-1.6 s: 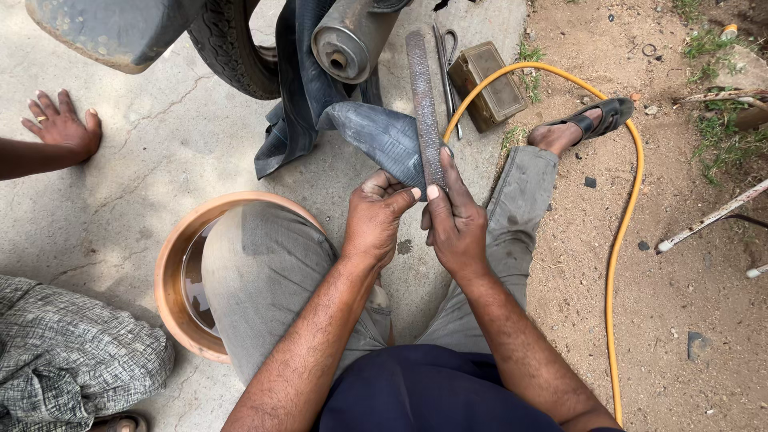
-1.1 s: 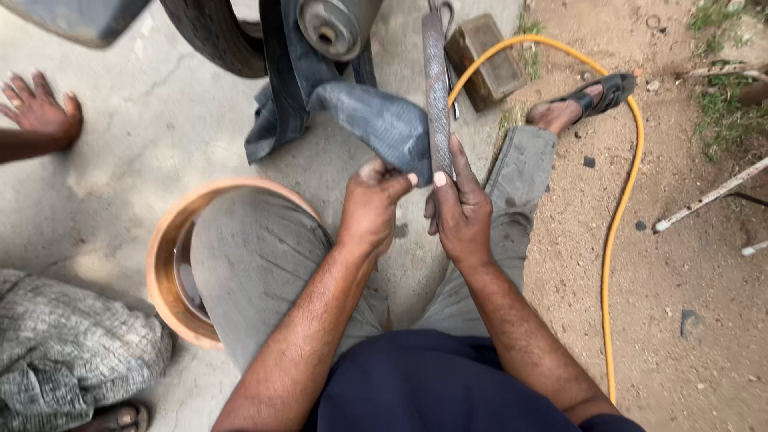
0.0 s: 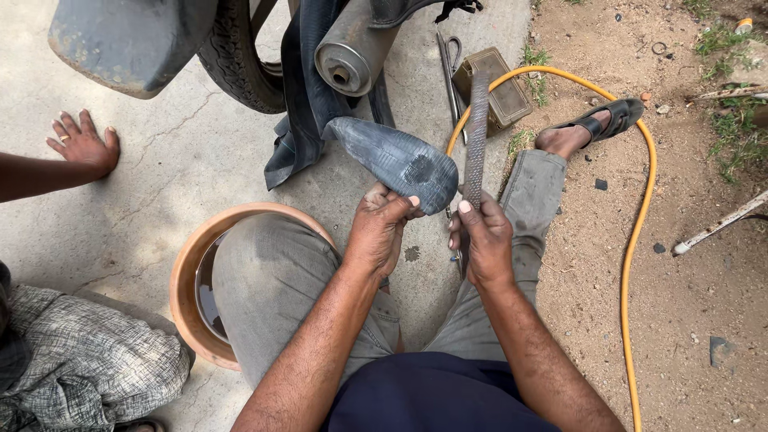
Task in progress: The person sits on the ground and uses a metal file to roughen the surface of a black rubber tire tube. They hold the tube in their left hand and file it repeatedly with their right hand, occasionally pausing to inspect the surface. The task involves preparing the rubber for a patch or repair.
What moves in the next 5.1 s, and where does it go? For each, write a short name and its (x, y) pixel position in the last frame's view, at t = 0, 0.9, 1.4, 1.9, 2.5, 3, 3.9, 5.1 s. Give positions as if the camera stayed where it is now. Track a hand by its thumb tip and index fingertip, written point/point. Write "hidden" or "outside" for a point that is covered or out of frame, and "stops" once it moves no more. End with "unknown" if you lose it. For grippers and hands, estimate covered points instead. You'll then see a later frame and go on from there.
black rubber inner tube: (386, 156) (386, 156) (382, 150) (376, 155) (310, 164) (401, 161) (465, 113) (502, 189)
metal file: (474, 162) (473, 191) (452, 192) (439, 208) (439, 209) (512, 180) hidden (568, 191)
left hand: (414, 196)/(412, 179) (421, 202)/(415, 175) (420, 200)/(416, 184) (409, 207)/(405, 189) (246, 165)/(274, 148) (432, 206)/(436, 213) (516, 213)/(492, 131) (391, 134)/(400, 137)
right hand: (463, 203)/(459, 189) (463, 226)/(456, 216) (458, 247)/(447, 228) (447, 250)/(433, 243) (444, 228)/(439, 242) (486, 199)/(460, 201) (444, 235)/(424, 224) (558, 176)/(552, 177)

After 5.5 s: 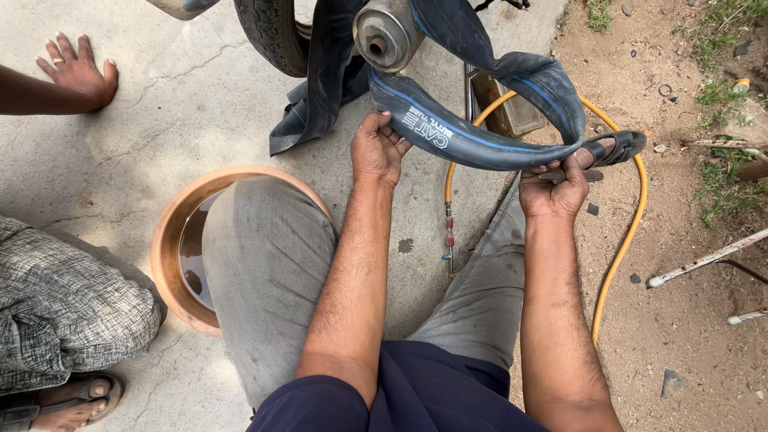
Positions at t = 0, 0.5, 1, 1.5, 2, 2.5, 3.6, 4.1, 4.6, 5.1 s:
black rubber inner tube: (492, 150) (491, 151) (504, 181) (392, 176) (408, 141) (301, 99) (417, 144) (414, 142) stops
metal file: (566, 176) (573, 172) (583, 199) (567, 177) (564, 115) (507, 185) (460, 191) (459, 221) (458, 226) (460, 219)
left hand: (387, 115)/(396, 110) (425, 148)/(402, 115) (425, 122)/(433, 149) (374, 175)/(399, 186) (397, 133)/(417, 143) (205, 92)/(238, 84) (452, 197)/(448, 175) (448, 191)/(445, 177) stops
right hand: (572, 150)/(566, 152) (579, 145)/(573, 144) (519, 217)/(509, 218) (476, 221)/(461, 212) (479, 168)/(467, 153) (465, 215)/(456, 207) (460, 242)/(469, 213) (465, 274)/(472, 240) (463, 278)/(473, 243) (463, 271)/(475, 236)

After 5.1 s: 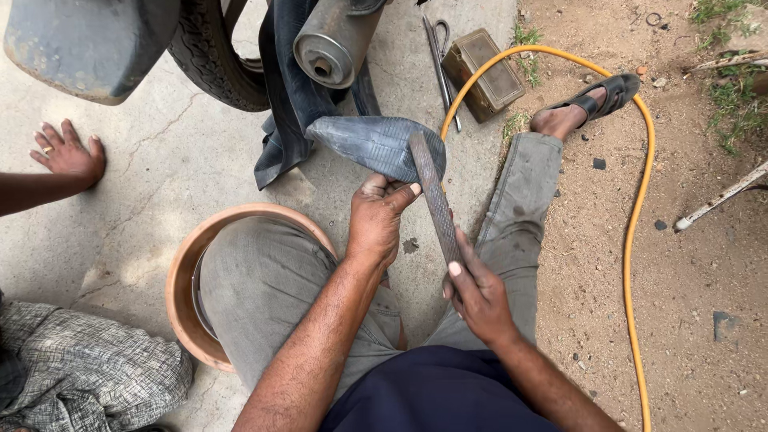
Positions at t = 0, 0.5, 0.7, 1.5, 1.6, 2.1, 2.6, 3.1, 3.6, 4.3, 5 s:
metal file: (438, 211) (438, 186) (429, 180) (468, 146) (485, 141) (462, 145) (460, 148) (461, 151) (455, 152) (467, 142) (468, 198)
left hand: (416, 187)/(413, 174) (417, 190)/(414, 176) (419, 190)/(417, 180) (376, 168)/(389, 167) (367, 164)/(388, 161) (359, 159)/(389, 161) (371, 160)/(397, 167) (380, 158)/(398, 166) (380, 156)/(399, 162) (373, 153)/(394, 161) (392, 169)/(394, 160)
right hand: (452, 263)/(458, 224) (449, 242)/(457, 204) (438, 240)/(447, 204) (450, 209)/(451, 201) (446, 190)/(452, 190) (426, 178)/(432, 163) (418, 187)/(424, 174) (424, 189)/(430, 176) (422, 188)/(424, 178) (428, 183)/(426, 176) (445, 208)/(444, 203)

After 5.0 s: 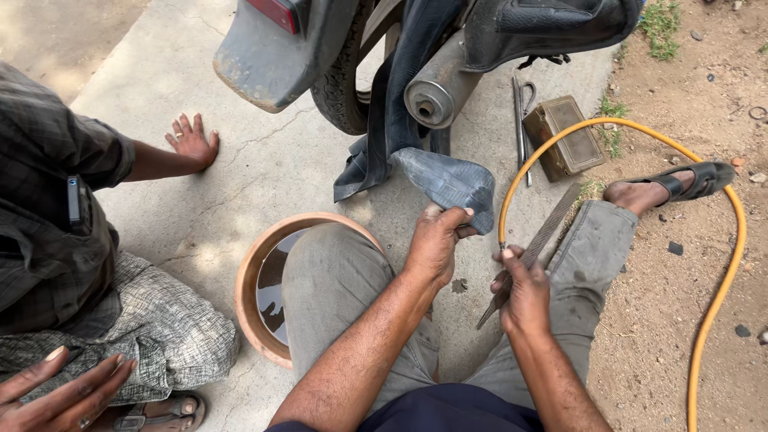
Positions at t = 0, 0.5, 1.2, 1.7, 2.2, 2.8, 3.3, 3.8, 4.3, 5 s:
metal file: (533, 250) (532, 210) (506, 266) (507, 242) (512, 222) (505, 250) (506, 242) (510, 231) (512, 227) (504, 235)
left hand: (468, 208)/(470, 200) (474, 230)/(463, 195) (488, 231)/(483, 211) (488, 231)/(486, 219) (489, 229)/(487, 215) (488, 227)/(486, 213) (485, 226)/(485, 213) (491, 232)/(487, 214) (490, 233)/(489, 216) (490, 229)/(489, 221)
right hand: (507, 255)/(507, 249) (515, 268)/(501, 253) (522, 322)/(525, 285) (518, 302)/(526, 266) (516, 281)/(527, 247) (512, 308)/(520, 272) (511, 298)/(519, 263) (513, 291)/(524, 257) (512, 288)/(527, 253) (499, 296)/(518, 259)

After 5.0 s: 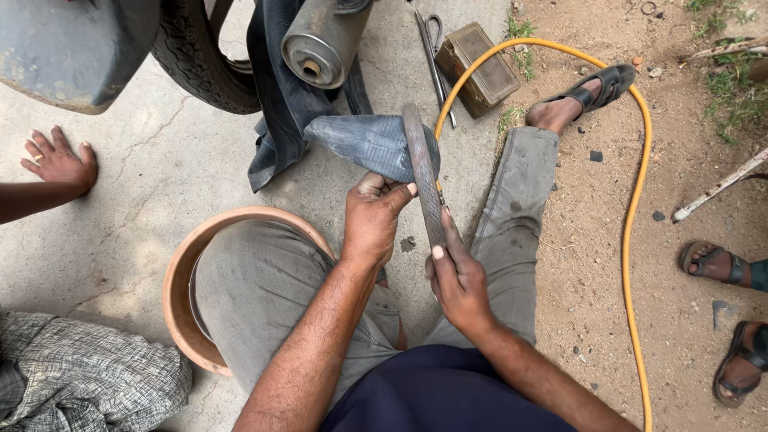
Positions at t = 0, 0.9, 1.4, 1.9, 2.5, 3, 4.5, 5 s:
metal file: (428, 190) (429, 199) (434, 196) (432, 189) (427, 204) (456, 180) (419, 151) (426, 177)
right hand: (435, 253)/(446, 211) (445, 264)/(450, 223) (447, 259)/(454, 218) (447, 252)/(453, 210) (442, 266)/(448, 224) (462, 244)/(472, 206) (433, 220)/(445, 178) (441, 243)/(445, 202)

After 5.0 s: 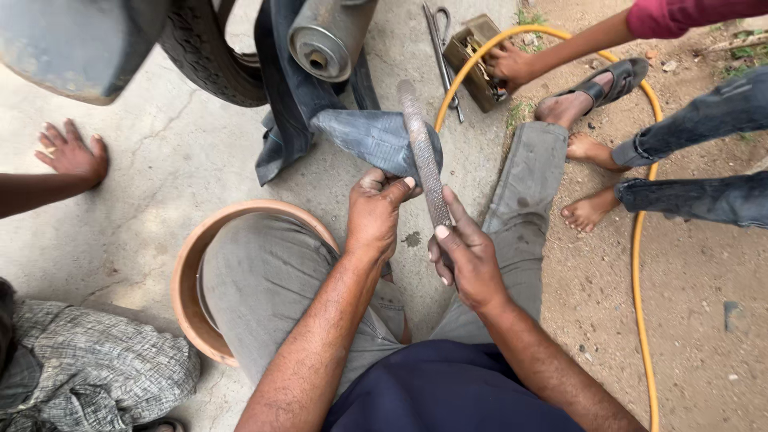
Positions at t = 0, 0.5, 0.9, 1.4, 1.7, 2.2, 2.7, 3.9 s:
black rubber inner tube: (370, 137) (358, 132) (361, 131) (361, 129) (359, 125) (360, 120) stops
metal file: (426, 168) (394, 168) (451, 147) (427, 184) (416, 171) (416, 165) (420, 173) (451, 148)
left hand: (409, 179)/(410, 168) (387, 170)/(391, 158) (386, 162)/(388, 153) (398, 168)/(396, 154) (403, 168)/(403, 157) (403, 166)/(405, 155) (403, 166)/(404, 155) (396, 164)/(396, 149)
right hand: (441, 234)/(445, 194) (425, 210)/(403, 170) (467, 214)/(450, 185) (448, 244)/(452, 204) (436, 230)/(440, 191) (437, 233)/(441, 194) (440, 239)/(444, 200) (466, 222)/(467, 181)

